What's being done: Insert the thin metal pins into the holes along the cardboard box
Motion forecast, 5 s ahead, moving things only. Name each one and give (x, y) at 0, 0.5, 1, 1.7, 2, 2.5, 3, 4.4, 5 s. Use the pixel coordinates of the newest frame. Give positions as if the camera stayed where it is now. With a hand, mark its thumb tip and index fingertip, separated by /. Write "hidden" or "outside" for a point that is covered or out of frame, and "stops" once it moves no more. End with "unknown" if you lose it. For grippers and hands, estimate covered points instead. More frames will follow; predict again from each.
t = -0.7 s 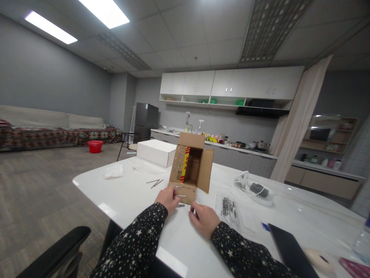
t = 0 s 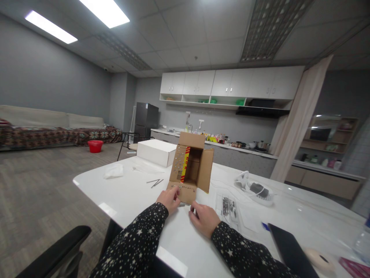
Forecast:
thin metal pin: (178, 197) hidden hidden (178, 192) (178, 186) (180, 185) (180, 184) (180, 185) hidden
left hand: (176, 199)/(179, 196) (178, 203)/(179, 203) (179, 202)/(178, 203) (180, 194)/(180, 196) (178, 187)/(178, 189) (176, 185)/(178, 184) (177, 185)/(178, 185) (179, 189)/(181, 188) (181, 194)/(183, 189)

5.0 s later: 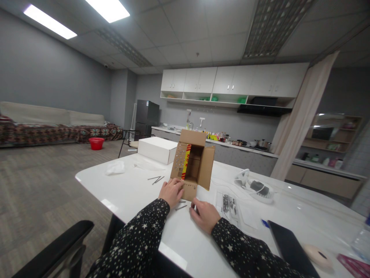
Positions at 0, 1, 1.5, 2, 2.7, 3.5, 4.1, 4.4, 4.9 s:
left hand: (182, 190)/(184, 186) (182, 190)/(184, 187) (184, 197)/(182, 199) (183, 201)/(182, 201) stops

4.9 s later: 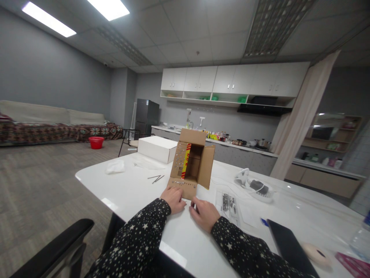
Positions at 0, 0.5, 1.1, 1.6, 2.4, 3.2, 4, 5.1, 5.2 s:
left hand: (184, 201)/(181, 200) (182, 199)/(181, 198) (182, 195)/(182, 194) (181, 189)/(184, 189) (182, 187)/(184, 185) stops

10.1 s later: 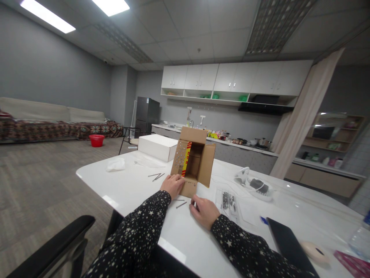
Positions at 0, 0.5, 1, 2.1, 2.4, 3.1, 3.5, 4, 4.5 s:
left hand: (182, 183)/(185, 183) (182, 182)/(184, 182) (182, 192)/(179, 194) (181, 200)/(179, 198) (180, 199)/(178, 199) (180, 191)/(180, 191) (182, 196)/(180, 196) (180, 200)/(179, 199) (181, 200)/(179, 198)

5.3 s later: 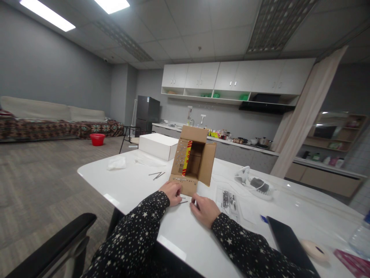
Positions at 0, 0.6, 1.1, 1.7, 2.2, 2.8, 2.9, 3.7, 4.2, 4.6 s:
thin metal pin: (182, 198) (179, 192) (181, 182) (183, 179) (185, 178) hidden hidden hidden hidden hidden
left hand: (179, 198)/(179, 196) (179, 194)/(178, 193) (181, 184)/(182, 185) (184, 179)/(185, 179) (185, 179)/(186, 178) (186, 178)/(187, 179) (186, 178)/(187, 179) (186, 179)/(190, 176) (185, 181)/(188, 181) (184, 183)/(188, 182)

